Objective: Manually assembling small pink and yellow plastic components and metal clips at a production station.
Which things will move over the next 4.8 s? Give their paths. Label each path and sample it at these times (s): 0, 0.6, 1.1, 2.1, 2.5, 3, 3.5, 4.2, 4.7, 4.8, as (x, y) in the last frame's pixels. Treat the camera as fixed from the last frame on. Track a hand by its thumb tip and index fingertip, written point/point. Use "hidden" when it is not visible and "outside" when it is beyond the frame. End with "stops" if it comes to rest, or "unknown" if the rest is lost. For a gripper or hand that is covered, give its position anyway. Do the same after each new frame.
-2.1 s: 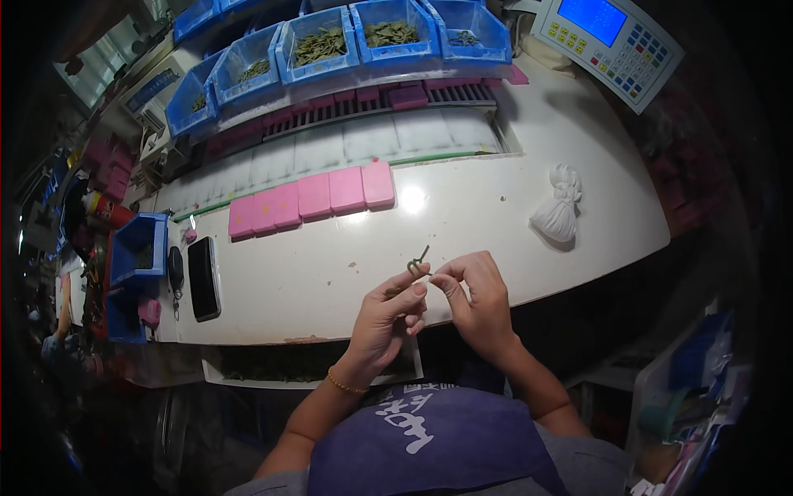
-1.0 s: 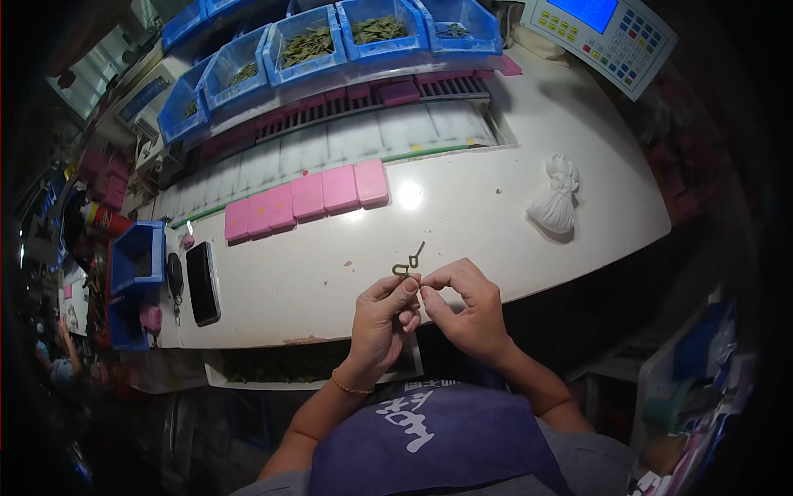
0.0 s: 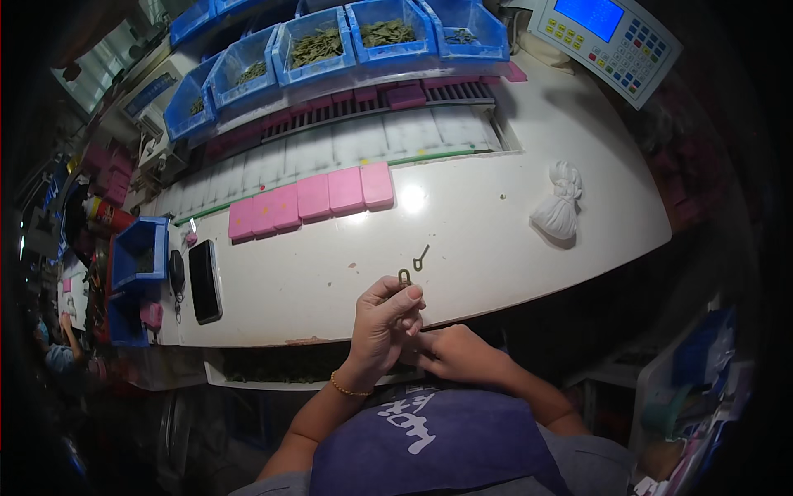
bunch of small olive-green loop pieces: (404, 278) (383, 311) (395, 269) (397, 275) (399, 277) (372, 277) (371, 279) (334, 280) (320, 67) outside
olive-green loop piece with stem: (420, 259) (413, 248) (414, 276) (417, 279) hidden hidden hidden hidden hidden hidden
left hand: (412, 288)/(410, 290) (388, 285)/(396, 285) (408, 274)/(418, 265) (408, 279)/(419, 271) (411, 281)/(421, 277) (380, 280)/(382, 288) (374, 287)/(381, 290) (321, 256)/(329, 255) (300, 46)/(321, 39) outside
right hand: (414, 355)/(410, 344) (430, 253)/(431, 243) (423, 281)/(424, 275) (424, 285)/(429, 282) (429, 295)/(433, 293) (409, 353)/(404, 343) (436, 245)/(444, 209) (410, 304)/(406, 293) (450, 264)/(448, 255) (448, 270)/(445, 260)

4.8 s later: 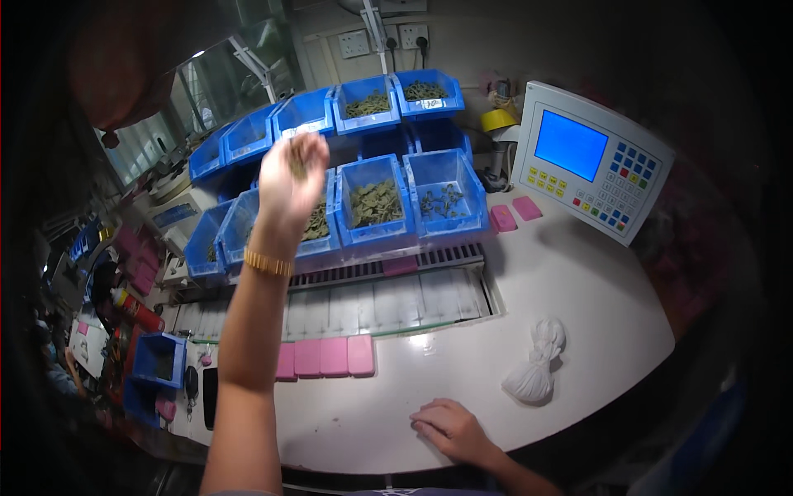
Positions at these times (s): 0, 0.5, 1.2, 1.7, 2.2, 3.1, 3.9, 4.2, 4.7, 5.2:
pink rubber mold block: (361, 355) (361, 355) (361, 355) (404, 342) (364, 466) (409, 356) stops
pink split mold with yellow cavity: (399, 265) (399, 265) (399, 265) (399, 265) (399, 265) (399, 265) (377, 406) (386, 421) (387, 434) (376, 449)
row of five pink mold blocks: (296, 360) (296, 360) (296, 360) (321, 353) stops
white drawer of green scraps: (312, 479) (312, 479) (312, 479) (312, 479) (312, 479) (312, 479) (312, 479) (293, 472) (291, 483) (291, 483)
left hand: (282, 132)/(303, 132) (380, 86)/(373, 86) (254, 363)/(236, 352) (279, 362)/(264, 347) (348, 456)/(382, 439) (365, 439)/(364, 435) (353, 421)/(365, 410) outside/(393, 479) (374, 495)/(383, 482) (384, 456)/(380, 438)
right hand: (419, 427)/(417, 419) (419, 434)/(417, 426) (394, 394)/(394, 347) (404, 366)/(406, 313) (377, 478)/(359, 439) (392, 283)/(419, 256) (383, 402)/(378, 393) (394, 419)/(388, 410) (406, 422)/(386, 421) (401, 432)/(378, 450)

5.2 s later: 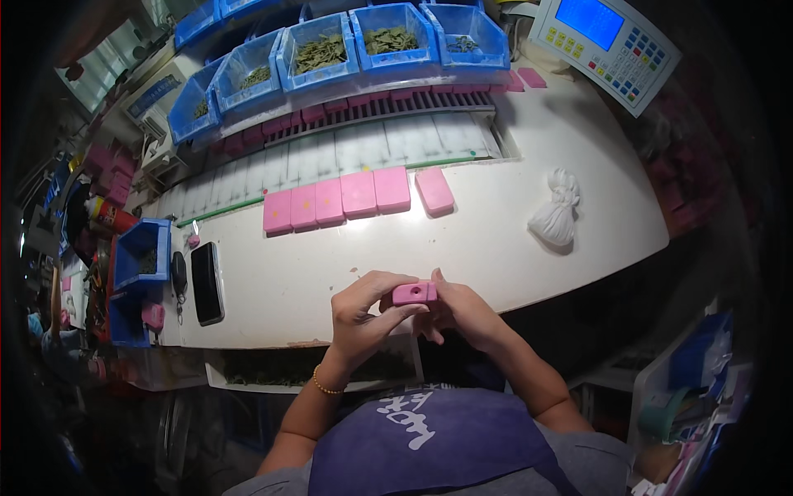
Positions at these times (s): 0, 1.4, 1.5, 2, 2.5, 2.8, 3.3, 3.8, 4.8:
pink split mold with yellow cavity: (414, 294) (410, 290) (414, 293) (411, 292) (408, 284) (408, 291) (406, 303) (404, 302) (406, 308)
thin rubber band: (428, 293) (417, 278) (421, 280) (438, 257) (462, 224) stops
left hand: (420, 306)/(416, 280) (412, 300)/(406, 279) (414, 303)/(408, 281) (413, 302)/(405, 285) (412, 305)/(403, 261) (414, 309)/(411, 261) (415, 327)/(402, 288) (415, 331)/(408, 291) (411, 335)/(398, 292)
right hand: (434, 276)/(406, 305) (425, 294)/(427, 278) (428, 290)/(428, 276) (443, 268)/(442, 268) (413, 313)/(411, 271) (421, 298)/(418, 257) (401, 324)/(399, 285) (397, 303)/(393, 284) (418, 298)/(398, 274)

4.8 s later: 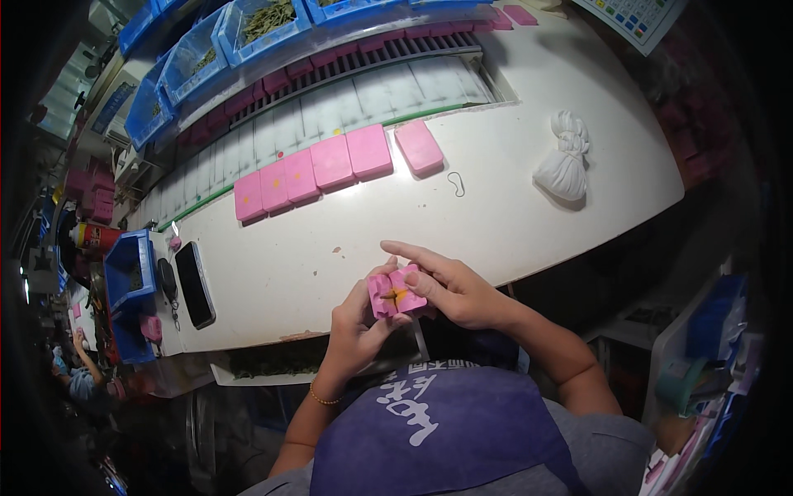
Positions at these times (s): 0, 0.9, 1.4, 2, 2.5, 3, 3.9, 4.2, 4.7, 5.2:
pink split mold with yellow cavity: (396, 293) (401, 290) (393, 289) (375, 294) (390, 300) stops
olive-green branched wax stem: (388, 295) (369, 293) (357, 282) (355, 268) (376, 274) (381, 280) (385, 272) (385, 275) stops
left hand: (408, 316)/(390, 268) (379, 312)/(386, 259) (349, 297)/(372, 250) (324, 250)/(384, 259) (345, 250)/(392, 261) (351, 251)/(401, 270) (351, 252)/(402, 264) (357, 252)/(397, 280) (356, 253)/(402, 272) (355, 253)/(397, 281)
right hand: (410, 278)/(386, 250) (441, 272)/(417, 227) (443, 282)/(426, 237) (414, 330)/(407, 282) (404, 277)/(376, 252) (393, 280)/(389, 273) (403, 290)/(397, 273) (399, 288)/(397, 265) (400, 284)/(397, 256) (399, 289)/(399, 255)

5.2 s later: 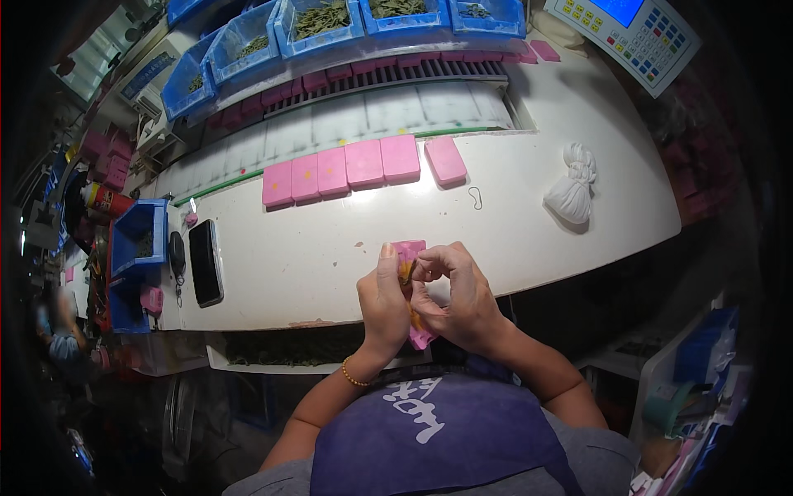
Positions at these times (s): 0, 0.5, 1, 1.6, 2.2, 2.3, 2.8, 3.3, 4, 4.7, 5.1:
pink split mold with yellow cavity: (411, 293) (412, 293) (398, 288) (394, 302) (406, 291) (404, 290) (394, 285) (395, 284) (387, 285) (386, 281) (336, 287)
olive-green branched wax stem: (411, 272) (411, 273) (419, 275) hidden hidden hidden (416, 248) stops
left hand: (381, 246)/(415, 278) (382, 247)/(413, 278) (360, 239)/(409, 247) (372, 247)/(392, 233) (426, 304)/(418, 278) (426, 305)/(416, 280) (402, 290)/(397, 275) (408, 290)/(393, 285) (400, 289)/(389, 275) (394, 292)/(387, 281) (352, 276)/(342, 271)
right hand: (416, 286)/(424, 250) (415, 287)/(424, 251) (423, 291)/(434, 243) (389, 256)/(392, 257) (400, 238)/(391, 266) (407, 230)/(388, 251) (413, 289)/(411, 268) (416, 272)/(414, 264) (409, 281)/(404, 263) (412, 285)/(408, 273) (438, 241)/(433, 221)

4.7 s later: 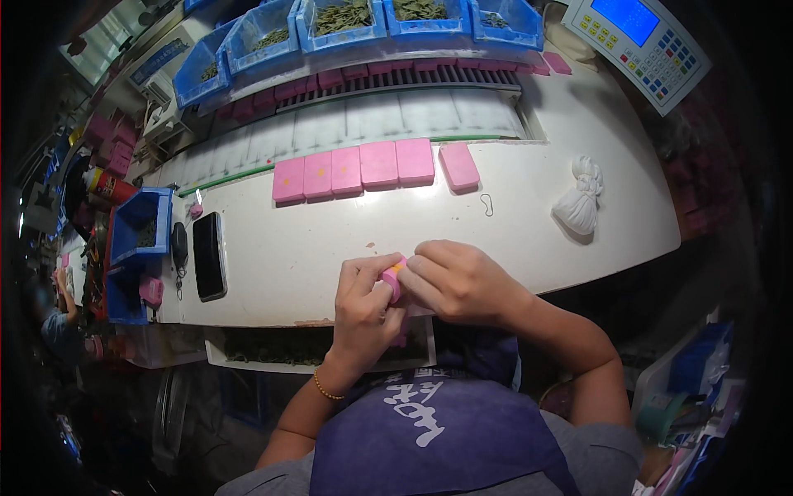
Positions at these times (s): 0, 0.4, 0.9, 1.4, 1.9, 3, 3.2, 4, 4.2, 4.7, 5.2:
pink split mold with yellow cavity: (395, 283) (345, 287) (340, 293) (385, 276) (389, 266) (397, 241) (434, 268) (395, 245) (397, 246) (400, 256) (428, 292)
thin rubber band: (487, 205) (487, 205) (487, 205) (487, 205) (487, 205) (487, 205) (487, 205) (487, 205) (490, 195) (441, 255) (434, 270)
white knotted cloth pouch: (579, 200) (579, 200) (579, 200) (579, 200) (576, 207) (528, 216) (565, 225) stops
left hand: (402, 294)/(397, 283) (362, 277)/(352, 271) (352, 276)/(344, 269) (348, 236)/(408, 242) (357, 228)/(396, 228) (358, 226)/(400, 230) (392, 244)/(439, 250) (396, 252)/(389, 235) (402, 257)/(391, 239) (417, 279)/(408, 246) (428, 278)/(424, 269)
right hand: (423, 288)/(420, 276) (447, 245)/(443, 226) (390, 349)/(378, 340) (394, 329)/(411, 350) (577, 196)/(578, 162) (523, 259)/(515, 226) (454, 265)/(448, 237) (490, 222)/(494, 206) (490, 205)/(494, 204) (447, 259)/(445, 263) (440, 277)/(441, 270)

